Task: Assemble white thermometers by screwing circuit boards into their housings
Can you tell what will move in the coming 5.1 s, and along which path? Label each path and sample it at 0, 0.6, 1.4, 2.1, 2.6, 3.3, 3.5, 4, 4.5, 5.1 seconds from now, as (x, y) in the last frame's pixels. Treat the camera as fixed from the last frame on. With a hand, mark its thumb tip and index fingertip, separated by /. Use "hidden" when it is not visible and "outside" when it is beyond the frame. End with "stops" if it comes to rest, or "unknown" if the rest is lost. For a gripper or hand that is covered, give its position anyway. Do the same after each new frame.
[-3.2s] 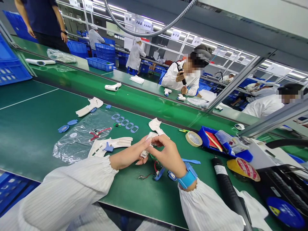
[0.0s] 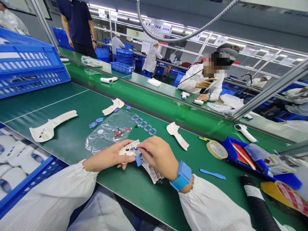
white housing half with blue trigger: (140, 157) (142, 162) (143, 161) (146, 164) (147, 165) (147, 164) (148, 164) (149, 163) (151, 158) (156, 164)
blue button strip: (133, 149) (133, 149) (133, 150) (137, 151) (138, 152) (140, 152) (140, 152) (142, 148) (150, 144) (160, 150)
wired circuit board with blue display: (177, 174) (177, 174) (177, 174) (177, 174) (177, 174) (177, 174) (177, 174) (177, 174) (177, 174) (186, 169)
left hand: (136, 158)/(138, 143) (136, 152)/(141, 147) (136, 152)/(143, 144) (143, 153)/(145, 149) (142, 152)/(144, 149) (140, 149)/(144, 149) (140, 149)/(144, 150) (139, 147)/(142, 145) (148, 141)/(149, 141) (160, 144)/(161, 143)
right hand: (140, 149)/(138, 148) (137, 153)/(136, 155) (140, 151)/(139, 141) (141, 157)/(138, 147) (142, 156)/(138, 147) (144, 153)/(140, 148) (145, 153)/(141, 149) (149, 148)/(147, 145) (179, 163)/(172, 161) (189, 173)/(184, 173)

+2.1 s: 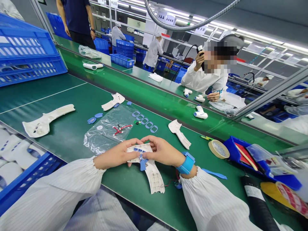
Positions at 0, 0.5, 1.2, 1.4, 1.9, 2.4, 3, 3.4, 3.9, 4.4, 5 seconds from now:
white housing half with blue trigger: (148, 164) (149, 164) (149, 163) (149, 163) (151, 162) (152, 157) (156, 163) (160, 166) stops
blue button strip: (139, 150) (141, 151) (142, 151) (142, 151) (145, 147) (152, 143) (162, 149) (167, 146) (167, 146) hidden hidden
wired circuit board with blue display: (177, 180) (177, 180) (177, 180) (177, 180) (177, 180) (177, 180) (191, 171) (212, 179) (192, 162) (168, 143) (167, 147)
left hand: (145, 152)/(147, 148) (144, 150)/(146, 148) (142, 148)/(145, 147) (141, 147)/(146, 148) (141, 146)/(144, 143) (150, 140)/(150, 139) (162, 142)/(163, 141) (187, 178)/(193, 171) (190, 167)/(189, 173) (165, 135)/(166, 139) (166, 148)/(168, 146)
right hand: (143, 155)/(140, 145) (144, 155)/(139, 145) (145, 152)/(141, 146) (146, 152)/(142, 147) (152, 147)/(149, 144) (181, 163)/(174, 160) (193, 173)/(187, 173) (209, 168)/(206, 167) (199, 154)/(198, 153) (169, 150)/(167, 148) (169, 152)/(168, 151)

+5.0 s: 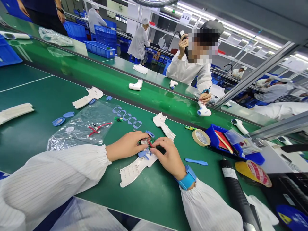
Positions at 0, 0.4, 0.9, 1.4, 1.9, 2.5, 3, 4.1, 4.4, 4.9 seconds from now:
wired circuit board with blue display: (148, 144) (151, 149) (150, 149) (151, 148) (151, 150) (150, 149) stops
black electric screwdriver: (237, 194) (237, 194) (237, 194) (237, 194) (237, 194) (237, 194) (237, 194) (273, 142) (246, 133) (289, 145)
left hand: (148, 145)/(151, 142) (148, 147)/(154, 146) (147, 148)/(153, 148) (148, 148)/(151, 148) (150, 153)/(158, 148) (149, 155)/(153, 152) (148, 156)/(152, 152) (146, 156)/(152, 152) (151, 155)/(154, 152) (151, 155)/(154, 152)
right hand: (152, 148)/(151, 147) (153, 156)/(153, 153) (154, 156)/(153, 151) (153, 156)/(152, 148) (154, 155)/(152, 150) (154, 159)/(154, 146) (264, 215)/(254, 199) (266, 129)/(277, 132) (237, 123)/(245, 126) (267, 133)/(271, 132)

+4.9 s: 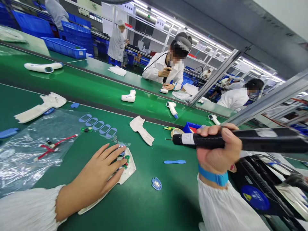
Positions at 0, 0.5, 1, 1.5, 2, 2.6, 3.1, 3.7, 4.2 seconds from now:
black electric screwdriver: (236, 140) (180, 154) (177, 152) (180, 151) (180, 158) (176, 165) (172, 145) (163, 139) (158, 138)
right hand: (220, 130)/(224, 129) (154, 151)/(160, 142) (155, 149)/(161, 139) (163, 146)/(167, 138) (159, 153)/(166, 143) (151, 161)/(160, 148) (146, 144)/(156, 134) (140, 139)/(147, 131) (134, 140)/(140, 136)

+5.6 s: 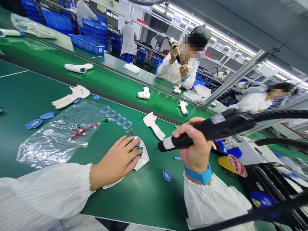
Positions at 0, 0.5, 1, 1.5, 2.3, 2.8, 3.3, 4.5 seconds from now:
black electric screwdriver: (205, 130) (229, 131) (244, 134) (250, 148) (226, 157) (227, 157) (188, 141) (171, 133)
left hand: (138, 156)/(142, 153) (138, 158)/(144, 153) (137, 157)/(144, 153) (145, 154)/(148, 149) (145, 155)/(145, 158) (144, 161)/(147, 153) (140, 171)/(144, 145) (141, 173)/(143, 143)
right hand: (188, 126)/(194, 121) (221, 122)/(228, 125) (232, 122)/(236, 124) (242, 138)/(242, 137) (224, 148)/(221, 140) (202, 150)/(208, 139) (163, 140)/(171, 131) (149, 134)/(154, 127)

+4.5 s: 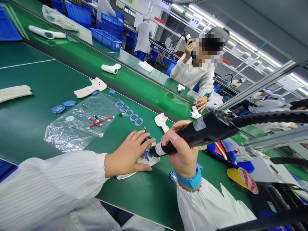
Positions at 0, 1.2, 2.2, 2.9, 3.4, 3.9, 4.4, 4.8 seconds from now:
white housing half with blue trigger: (141, 162) (139, 161) (142, 164) (145, 167) (155, 172) (150, 179) (146, 188) (145, 194)
blue button strip: hidden hidden (159, 150) (166, 154) hidden hidden hidden hidden
wired circuit board with blue display: (150, 148) (150, 148) (130, 155) (131, 155) (145, 153) (144, 159) (149, 163) (155, 172)
black electric screwdriver: (195, 135) (300, 217) (238, 216) stops
left hand: (151, 170)/(155, 141) (149, 165)/(150, 143) (145, 164)/(149, 179) (147, 166)/(151, 181) (151, 184)/(156, 166) (142, 172)/(142, 152) (146, 165)/(161, 165) (153, 165)/(159, 167)
right hand: (171, 133)/(176, 127) (247, 196)/(262, 186) (171, 154)/(164, 147) (162, 152)/(163, 155) (172, 164)/(170, 148) (166, 166)/(164, 151) (165, 168)/(160, 155) (167, 172)/(165, 162)

